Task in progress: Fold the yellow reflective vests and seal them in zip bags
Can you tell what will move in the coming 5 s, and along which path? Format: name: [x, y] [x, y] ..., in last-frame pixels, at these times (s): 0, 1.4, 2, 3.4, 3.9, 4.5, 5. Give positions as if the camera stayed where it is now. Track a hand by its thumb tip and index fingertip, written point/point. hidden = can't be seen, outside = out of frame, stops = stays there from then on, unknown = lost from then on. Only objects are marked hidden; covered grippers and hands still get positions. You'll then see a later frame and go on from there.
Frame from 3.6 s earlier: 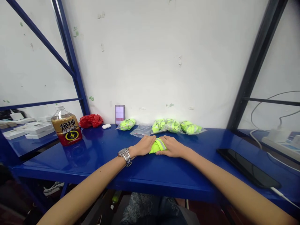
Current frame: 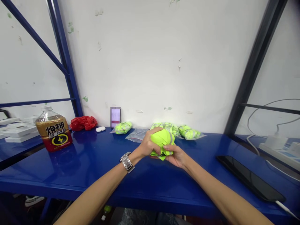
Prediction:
clear zip bag: [137, 135] [137, 135] [137, 135] [138, 136] [132, 140] [133, 141] [135, 140]
right hand: [163, 148]/[156, 136] [158, 143]/[163, 136] [157, 141]/[159, 134] [160, 136]/[162, 133] [158, 139]/[160, 137] [157, 142]/[157, 136] [157, 144]/[156, 139]

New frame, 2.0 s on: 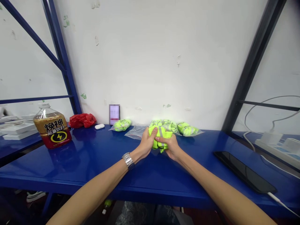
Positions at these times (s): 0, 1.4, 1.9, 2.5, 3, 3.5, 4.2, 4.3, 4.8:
yellow reflective vest: [161, 137] [160, 138] [161, 142] [158, 143] [158, 143] [158, 142] [161, 142] [159, 143] [157, 145]
clear zip bag: [135, 133] [137, 133] [132, 137] [132, 138] [135, 137] [144, 137] [143, 132] [141, 133] [138, 137]
left hand: [158, 128]/[157, 130] [143, 138]/[141, 140] [154, 150]/[149, 146] [151, 152]/[154, 128] [152, 151]/[155, 128] [154, 149]/[150, 133] [161, 148]/[158, 139] [156, 157]/[159, 132] [152, 151]/[158, 134]

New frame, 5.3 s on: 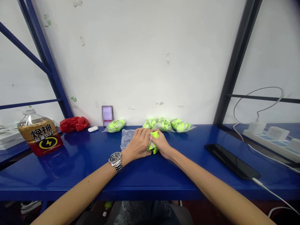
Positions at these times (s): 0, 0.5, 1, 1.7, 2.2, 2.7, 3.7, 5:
yellow reflective vest: [152, 142] [149, 141] [147, 143] [144, 142] [136, 141] [139, 140] [139, 142] [147, 134]
clear zip bag: [132, 139] [131, 138] [133, 139] [139, 141] [137, 142] [141, 140] [142, 143] [148, 133]
left hand: [149, 149]/[153, 132] [147, 147]/[148, 130] [148, 148]/[150, 134] [147, 153]/[148, 127] [150, 151]/[154, 141] [150, 150]/[148, 126] [154, 154]/[154, 132] [150, 134]/[150, 121]
right hand: [147, 137]/[151, 132] [146, 143]/[148, 140] [147, 144]/[149, 145] [147, 145]/[145, 142] [151, 145]/[151, 149] [149, 140]/[154, 135] [151, 146]/[148, 142] [160, 122]/[156, 123]

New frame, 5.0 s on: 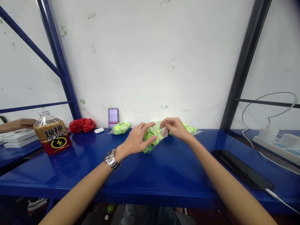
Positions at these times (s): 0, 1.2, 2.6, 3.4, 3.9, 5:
yellow reflective vest: [152, 137] [151, 143] [155, 145] [154, 146] stops
clear zip bag: [153, 136] [151, 140] [155, 142] [154, 143] stops
left hand: [155, 137]/[155, 124] [140, 124]/[140, 127] [142, 129]/[141, 123] [143, 129]/[143, 132] [143, 131]/[142, 133] [148, 131]/[147, 132]
right hand: [165, 126]/[161, 126] [165, 129]/[165, 129] [168, 130]/[171, 132] [166, 131]/[167, 132] [166, 132]/[168, 134] [163, 132]/[163, 134]

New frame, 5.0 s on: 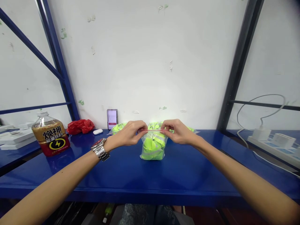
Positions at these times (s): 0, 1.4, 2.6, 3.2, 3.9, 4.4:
yellow reflective vest: [153, 148] [153, 147] [133, 136] [132, 130] stops
clear zip bag: [153, 145] [153, 146] [134, 137] [133, 130] stops
left hand: [147, 132]/[146, 133] [152, 131]/[151, 133] [128, 140]/[136, 138] [137, 135]/[137, 127] [152, 141]/[151, 148] [151, 143]/[149, 148]
right hand: [162, 132]/[162, 134] [157, 132]/[159, 134] [162, 133]/[161, 135] [157, 134]/[155, 134] [151, 145]/[154, 147] [152, 145]/[152, 147]

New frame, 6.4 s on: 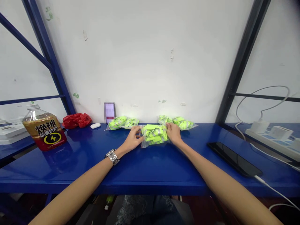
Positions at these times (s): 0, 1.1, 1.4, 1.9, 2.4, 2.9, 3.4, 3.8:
yellow reflective vest: [155, 134] [124, 138] [117, 134] [117, 135] [117, 135] [117, 136] [140, 122] [143, 124]
clear zip bag: [153, 136] [170, 130] [155, 139] [155, 147] [153, 129] [150, 128] hidden hidden
left hand: [146, 136]/[146, 129] [114, 147]/[113, 150] [109, 140]/[102, 142] [155, 158]/[149, 155] [154, 131]/[150, 131] [130, 131]/[123, 126] [136, 107]/[136, 107] [132, 111]/[131, 112]
right hand: [167, 123]/[166, 130] [184, 118]/[181, 123] [167, 120]/[166, 127] [171, 117]/[169, 122] [167, 119]/[167, 125] [157, 127]/[156, 129] [158, 122]/[148, 124] [160, 128]/[159, 123]

